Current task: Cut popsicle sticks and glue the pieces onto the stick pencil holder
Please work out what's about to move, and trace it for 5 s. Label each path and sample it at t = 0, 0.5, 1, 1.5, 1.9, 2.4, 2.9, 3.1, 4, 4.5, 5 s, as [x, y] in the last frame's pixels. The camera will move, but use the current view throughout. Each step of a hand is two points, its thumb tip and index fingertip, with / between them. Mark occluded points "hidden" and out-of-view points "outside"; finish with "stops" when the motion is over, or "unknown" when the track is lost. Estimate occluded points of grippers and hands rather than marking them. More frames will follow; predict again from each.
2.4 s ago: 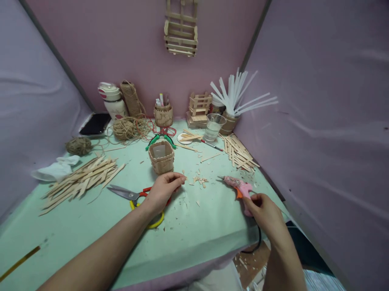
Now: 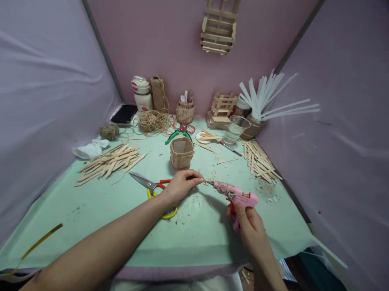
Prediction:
pink hot glue gun: [239, 197] [239, 198] [264, 188] [261, 191] stops
right hand: [236, 200]/[228, 213] [235, 202]/[229, 215] [261, 187]/[255, 194] [251, 199]/[252, 202] [214, 204]/[211, 207] [208, 180]/[207, 182] [207, 180]/[206, 182] [206, 180]/[205, 182] [206, 180]/[205, 183] [208, 179]/[207, 184] [207, 180]/[207, 186]

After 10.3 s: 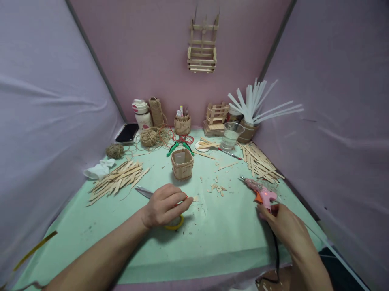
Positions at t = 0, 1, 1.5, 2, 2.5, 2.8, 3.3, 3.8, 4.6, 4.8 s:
pink hot glue gun: [264, 194] [248, 205] [243, 211] [240, 210] [240, 211] [240, 210] [246, 205] [245, 203] [240, 198] [243, 187]
small cut popsicle stick piece: [195, 200] [199, 209] [201, 211] [200, 212] [200, 212] [200, 212] [201, 210] [185, 181] [179, 175] [176, 174]
small cut popsicle stick piece: [197, 200] [201, 210] [202, 212] [201, 213] [201, 213] [201, 213] [202, 211] hidden hidden hidden
left hand: [189, 202]/[192, 200] [192, 212]/[196, 214] [195, 213]/[198, 215] [195, 214]/[198, 216] [195, 214]/[197, 217] [195, 214]/[197, 216] [193, 213]/[198, 216] [181, 184]/[183, 184] [176, 176]/[177, 176] [174, 175]/[174, 175]
right hand: [259, 205]/[267, 215] [243, 222]/[240, 214] [243, 221]/[240, 226] [241, 221]/[239, 224] [240, 221]/[239, 224] [240, 220]/[236, 218] [245, 213]/[243, 218] [245, 206]/[248, 219] [236, 209]/[240, 205] [238, 192]/[243, 193]

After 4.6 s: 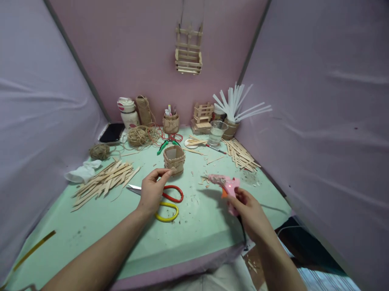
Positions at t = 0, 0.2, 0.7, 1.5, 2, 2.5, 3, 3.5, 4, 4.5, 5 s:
pink hot glue gun: [228, 185] [229, 175] [240, 179] stops
small cut popsicle stick piece: [173, 171] [171, 169] [172, 170] [172, 170] [168, 164] [169, 162] [169, 162] [168, 163] [169, 160] stops
left hand: [171, 171]/[171, 172] [169, 170]/[168, 171] [171, 171]/[171, 172] [171, 170]/[171, 171] [166, 163]/[166, 164] [167, 161]/[166, 162] [168, 162]/[167, 164] [166, 162]/[164, 163] [164, 161]/[168, 157] stops
right hand: [225, 194]/[228, 191] [226, 180]/[230, 181] [231, 183]/[233, 178] [169, 174]/[174, 151] [172, 170]/[175, 161] stops

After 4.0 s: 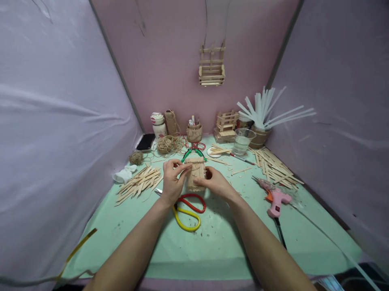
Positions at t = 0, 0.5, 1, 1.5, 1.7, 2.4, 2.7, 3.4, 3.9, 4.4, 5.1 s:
square popsicle stick pencil holder: [196, 174] [196, 174] [196, 173] [196, 173] [195, 174] [192, 175] [192, 175] [192, 176] [196, 173] [202, 166] [203, 165]
left hand: [188, 168]/[192, 164] [190, 169]/[193, 165] [190, 169]/[193, 165] [188, 168]/[186, 159] [187, 167]/[180, 158] [192, 171]/[187, 163] [192, 170]/[185, 163] [192, 171]/[185, 164] [185, 166]/[183, 160] [185, 167]/[180, 162] [185, 174]/[187, 169]
right hand: [194, 179]/[198, 170] [194, 180]/[198, 171] [194, 180]/[198, 171] [194, 179]/[198, 171] [194, 181]/[197, 171] [192, 183]/[196, 172] [192, 183]/[195, 172] [192, 184]/[195, 172] [195, 180]/[199, 169] [200, 177]/[206, 160] unknown

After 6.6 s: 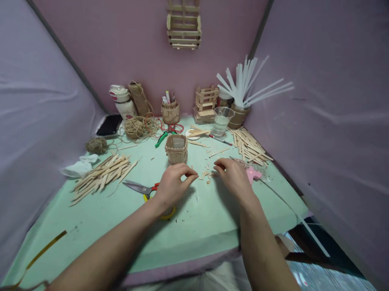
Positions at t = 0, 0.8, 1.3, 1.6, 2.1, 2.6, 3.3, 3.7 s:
pink hot glue gun: [252, 173] [252, 173] [252, 173] [252, 173] [249, 174] [243, 169] [228, 177] [228, 181]
small cut popsicle stick piece: hidden hidden [201, 177] [199, 179] [198, 176] [193, 173] [187, 169] [188, 169]
left hand: [196, 175]/[197, 177] [192, 177]/[197, 176] [198, 178]/[198, 174] [201, 180]/[200, 178] [198, 176]/[198, 176] [196, 173]/[194, 172] [187, 166]/[186, 167] [188, 167]/[187, 169]
right hand: [217, 167]/[213, 167] [207, 174]/[206, 176] [206, 175]/[203, 178] [202, 178]/[198, 181] [242, 180]/[250, 193] [240, 174]/[242, 180] [222, 182]/[216, 188] [221, 188]/[216, 192]

